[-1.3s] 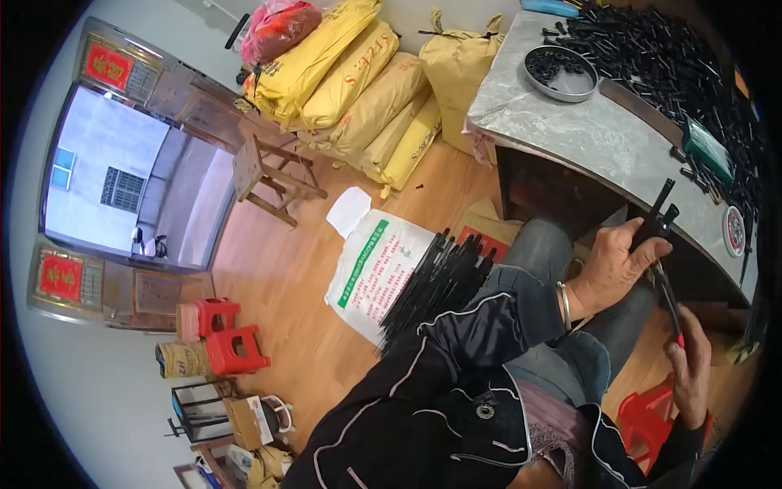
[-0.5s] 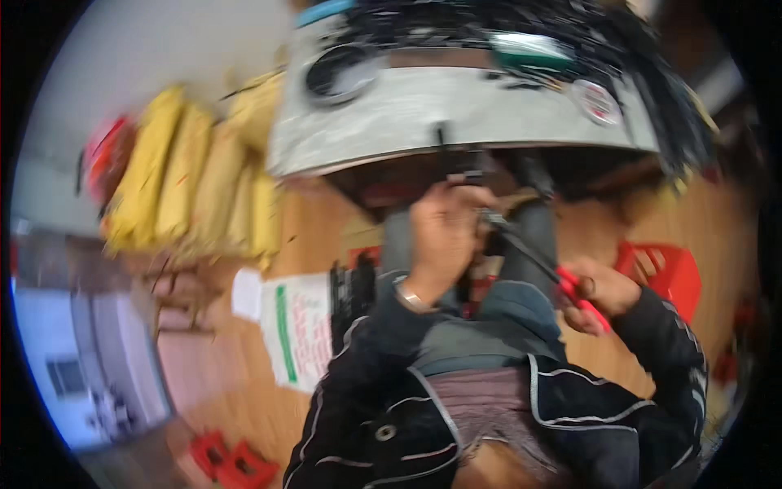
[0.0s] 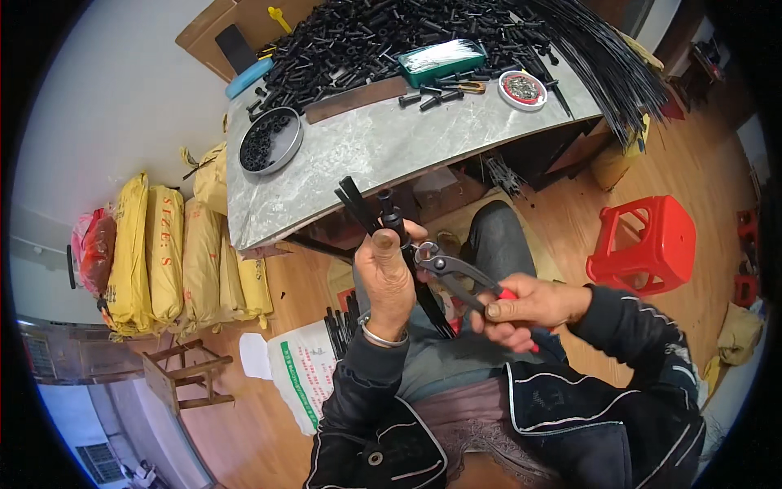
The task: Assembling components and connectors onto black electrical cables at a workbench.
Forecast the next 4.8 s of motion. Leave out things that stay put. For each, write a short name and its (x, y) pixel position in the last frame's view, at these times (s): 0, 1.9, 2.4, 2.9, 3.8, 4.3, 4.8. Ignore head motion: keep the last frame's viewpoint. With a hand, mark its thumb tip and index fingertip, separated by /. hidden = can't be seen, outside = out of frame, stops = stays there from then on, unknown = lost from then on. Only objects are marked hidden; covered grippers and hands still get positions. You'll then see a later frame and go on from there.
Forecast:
red-handled pincers: (474, 289) hidden hidden hidden (434, 163) (478, 156) (437, 193)
bundle of thin black rods: (401, 257) (411, 205) (370, 230) (350, 252) (361, 259) (396, 224) (394, 259)
left hand: (377, 231)/(417, 233) (399, 171)/(434, 193) (352, 212)/(399, 219) (332, 237)/(377, 235) (343, 241)/(388, 233) (388, 216)/(419, 219) (363, 224)/(401, 212)
right hand: (487, 311)/(479, 319) (514, 73)/(515, 66) unknown

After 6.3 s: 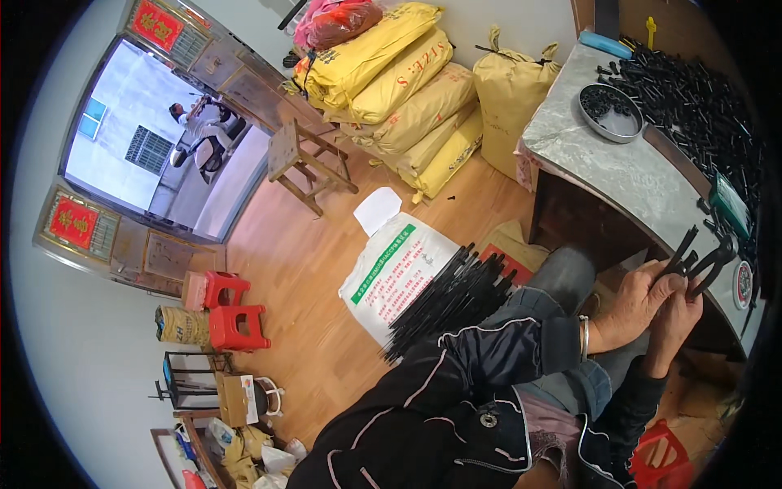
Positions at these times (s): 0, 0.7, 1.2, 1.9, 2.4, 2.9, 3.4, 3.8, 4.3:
red-handled pincers: (703, 276) (678, 282) (680, 281) (676, 283) (649, 338) (658, 349) (658, 347) (671, 339) (665, 341)
bundle of thin black rods: (660, 279) (634, 285) stops
left hand: (678, 278)/(680, 273) (653, 251)/(657, 259) (655, 248)/(657, 259) (659, 250)/(661, 276) (648, 235)/(647, 279) (657, 241)/(653, 285) (650, 228)/(647, 278) (650, 235)/(652, 273) (659, 240)/(655, 280)
right hand: (680, 278)/(679, 269) (656, 278)/(648, 278) (660, 276)/(648, 277) (662, 281)/(656, 276) (637, 357)/(630, 342) (647, 355)/(634, 358) (645, 352)/(639, 347) (657, 356)/(652, 355) (651, 358)/(648, 356)

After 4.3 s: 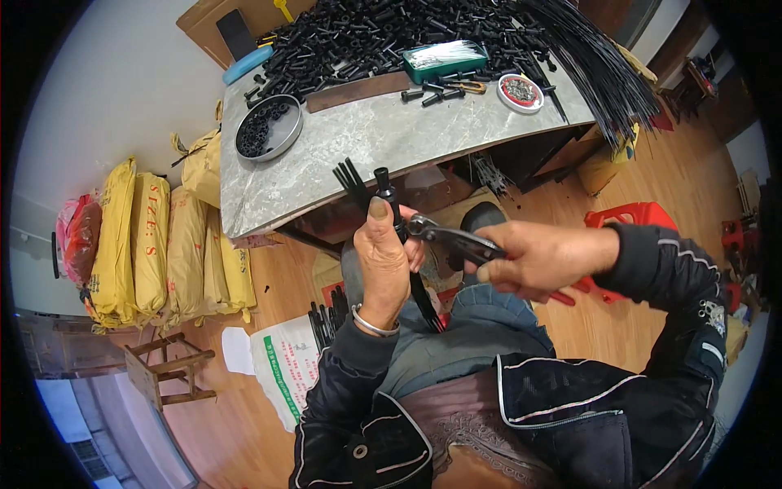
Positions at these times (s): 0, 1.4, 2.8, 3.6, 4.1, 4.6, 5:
red-handled pincers: (479, 251) (434, 124) stops
bundle of thin black rods: (398, 247) (520, 215) (414, 255) (408, 228) (405, 229) (416, 252) (412, 252)
small round black plastic connector: hidden hidden hidden hidden (367, 180) (367, 200) (368, 207)
left hand: (372, 199)/(418, 216) (403, 228)/(442, 236) (404, 199)/(399, 204) (272, 124)/(265, 121) (350, 177)/(362, 165) (353, 198)/(372, 181) (353, 200)/(368, 188)
right hand: (483, 276)/(481, 274) (554, 189)/(531, 200) (407, 234)/(414, 230) (399, 215)/(399, 215) (392, 224)/(397, 230) (395, 241)/(398, 246) (389, 241)/(393, 245)

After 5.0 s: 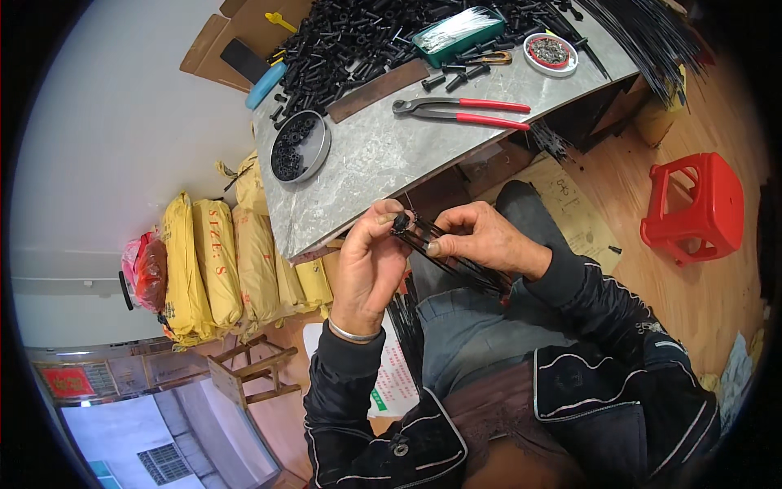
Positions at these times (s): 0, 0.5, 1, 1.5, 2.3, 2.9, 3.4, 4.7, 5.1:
bundle of thin black rods: (455, 259) (454, 259) (453, 254) (456, 260) (469, 300) (444, 260) (445, 271) (432, 289) (432, 293)
small round black plastic connector: (401, 222) (403, 219) (396, 211) (403, 216) (433, 292) (384, 211) (379, 239) (374, 254) (382, 263)
left hand: (383, 219)/(398, 202) (386, 218)/(400, 201) (402, 220)/(396, 193) (406, 229)/(403, 198) (421, 318)/(445, 277) (387, 219)/(381, 202) (393, 238)/(392, 226) (340, 261)/(392, 245) (348, 253)/(395, 258)
right hand: (431, 250)/(437, 251) (431, 248)/(437, 250) (432, 230)/(433, 233) (435, 239)/(447, 245) (453, 302)/(456, 293) (412, 237)/(435, 246) (423, 243)/(427, 239) (393, 236)/(408, 234) (394, 240)/(409, 251)

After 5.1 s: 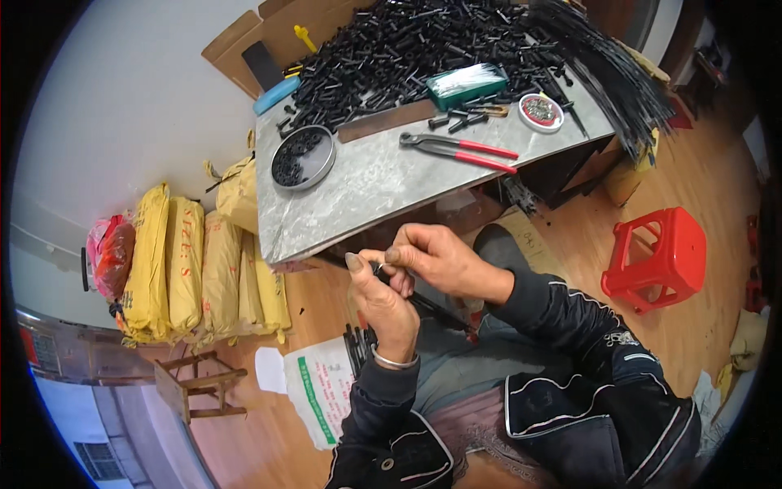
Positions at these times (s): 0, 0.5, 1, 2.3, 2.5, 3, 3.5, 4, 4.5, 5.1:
red-handled pincers: (458, 149) (452, 144) (460, 221) (478, 287) (468, 270) (473, 287) (472, 291) (548, 112) (530, 93) (537, 79)
bundle of thin black rods: (422, 303) (423, 299) (425, 297) (423, 313) (422, 315) (425, 311) (421, 308) (428, 300) (433, 291) (436, 295)
small round black plastic connector: (378, 269) (386, 264) hidden hidden hidden (405, 277) (404, 276) (382, 272) (390, 265) (398, 268)
left hand: (347, 255)/(390, 267) (355, 244)/(399, 250) (359, 235)/(399, 244) (369, 258)/(416, 269) (365, 259)/(410, 269) (376, 258)/(425, 276) (378, 250)/(426, 280) (356, 254)/(406, 261) (365, 246)/(411, 257) (370, 251)/(420, 261)
right hand: (392, 249)/(402, 263) (453, 153)/(465, 144) (489, 222)/(481, 203) (499, 310)/(507, 309) (497, 288)/(486, 266) (481, 302)/(475, 315) (469, 310)/(496, 322) (538, 118)/(540, 113) (531, 102)/(537, 97) (534, 87)/(545, 89)

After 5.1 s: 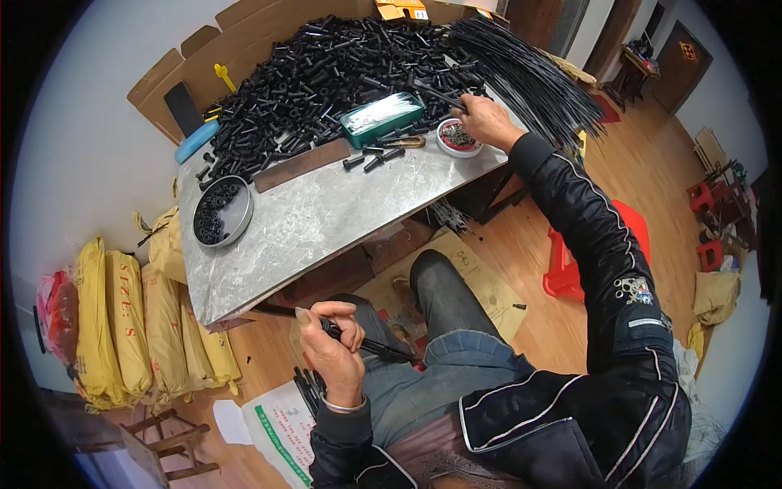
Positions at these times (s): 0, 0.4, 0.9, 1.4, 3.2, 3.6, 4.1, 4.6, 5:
red-handled pincers: (456, 104) (459, 108) (345, 260) (314, 293) (317, 297) (321, 297) (333, 315) (392, 332) (388, 329)
bundle of thin black rods: (369, 345) (373, 349) (348, 348) (337, 361) (333, 364) (334, 365) (335, 366) (350, 368) (349, 363)
small round black plastic connector: (326, 324) (328, 329) (312, 323) (308, 339) (298, 335) (300, 336) (302, 339) (308, 332) (313, 327)
left hand: (296, 311)/(347, 313) (295, 324)/(348, 315) (305, 334)/(320, 293) (300, 347)/(305, 303) (282, 344)/(301, 304) (286, 345)/(302, 305) (271, 330)/(314, 315) (292, 317)/(347, 325) (288, 309)/(336, 319)
right hand: (452, 113)/(464, 113) (452, 118)/(466, 125) (331, 275)/(343, 299) (299, 298)/(304, 294) (306, 320)/(318, 330) (309, 324)/(316, 328) (336, 344)/(321, 338) (392, 354)/(400, 344) (389, 352)/(398, 345)

